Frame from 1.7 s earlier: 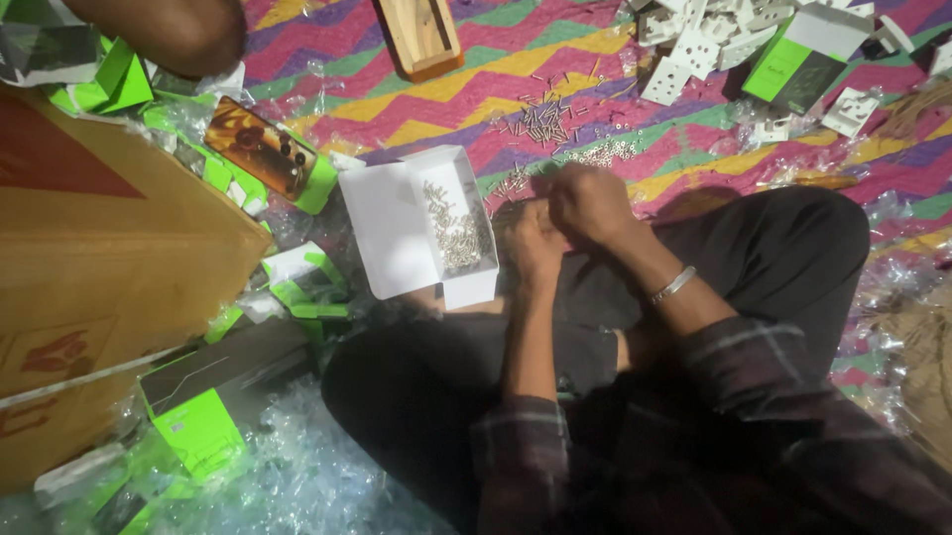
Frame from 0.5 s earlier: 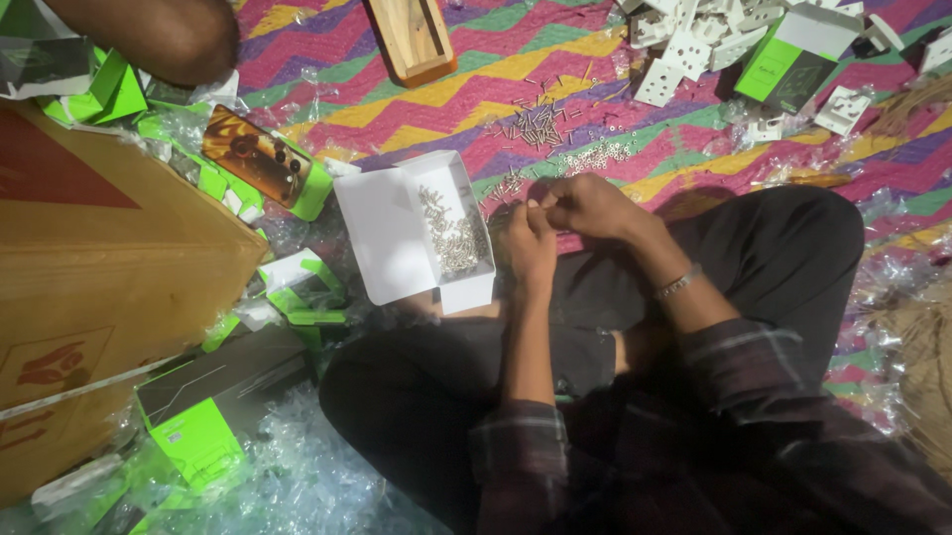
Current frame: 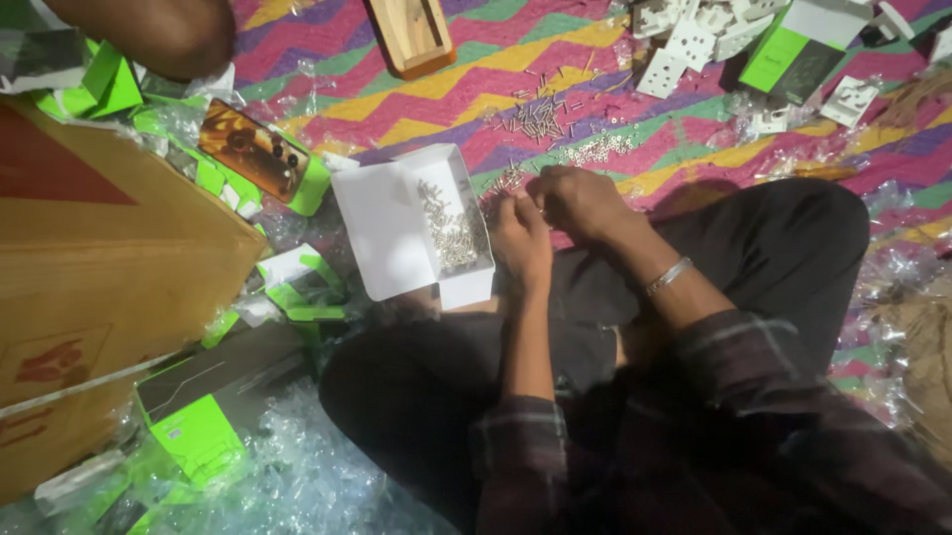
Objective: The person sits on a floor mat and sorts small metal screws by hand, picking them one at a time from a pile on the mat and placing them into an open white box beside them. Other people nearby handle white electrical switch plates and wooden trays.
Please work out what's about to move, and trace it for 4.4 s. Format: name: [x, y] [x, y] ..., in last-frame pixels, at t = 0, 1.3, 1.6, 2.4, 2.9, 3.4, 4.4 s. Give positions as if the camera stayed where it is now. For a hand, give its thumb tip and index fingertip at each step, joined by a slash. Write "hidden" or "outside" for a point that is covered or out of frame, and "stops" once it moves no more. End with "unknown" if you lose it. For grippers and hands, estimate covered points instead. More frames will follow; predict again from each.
right hand: [539, 210]/[532, 196] [543, 187]/[545, 199] [544, 202]/[542, 203] [544, 206]/[542, 199] [534, 197]/[532, 188] [538, 198]/[536, 199] [549, 193]/[538, 181]

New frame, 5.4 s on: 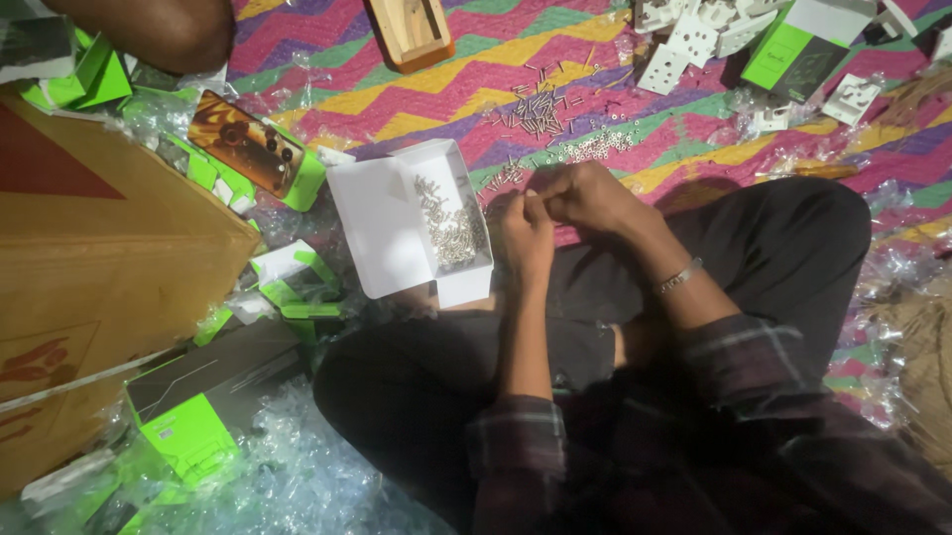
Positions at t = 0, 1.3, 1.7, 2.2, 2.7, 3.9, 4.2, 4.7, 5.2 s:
right hand: [546, 206]/[538, 195] [539, 183]/[539, 186] [538, 186]/[540, 186] [544, 202]/[539, 199] [547, 197]/[542, 185] [545, 192]/[550, 192] [551, 202]/[535, 187] [556, 183]/[550, 179] [557, 180]/[550, 178]

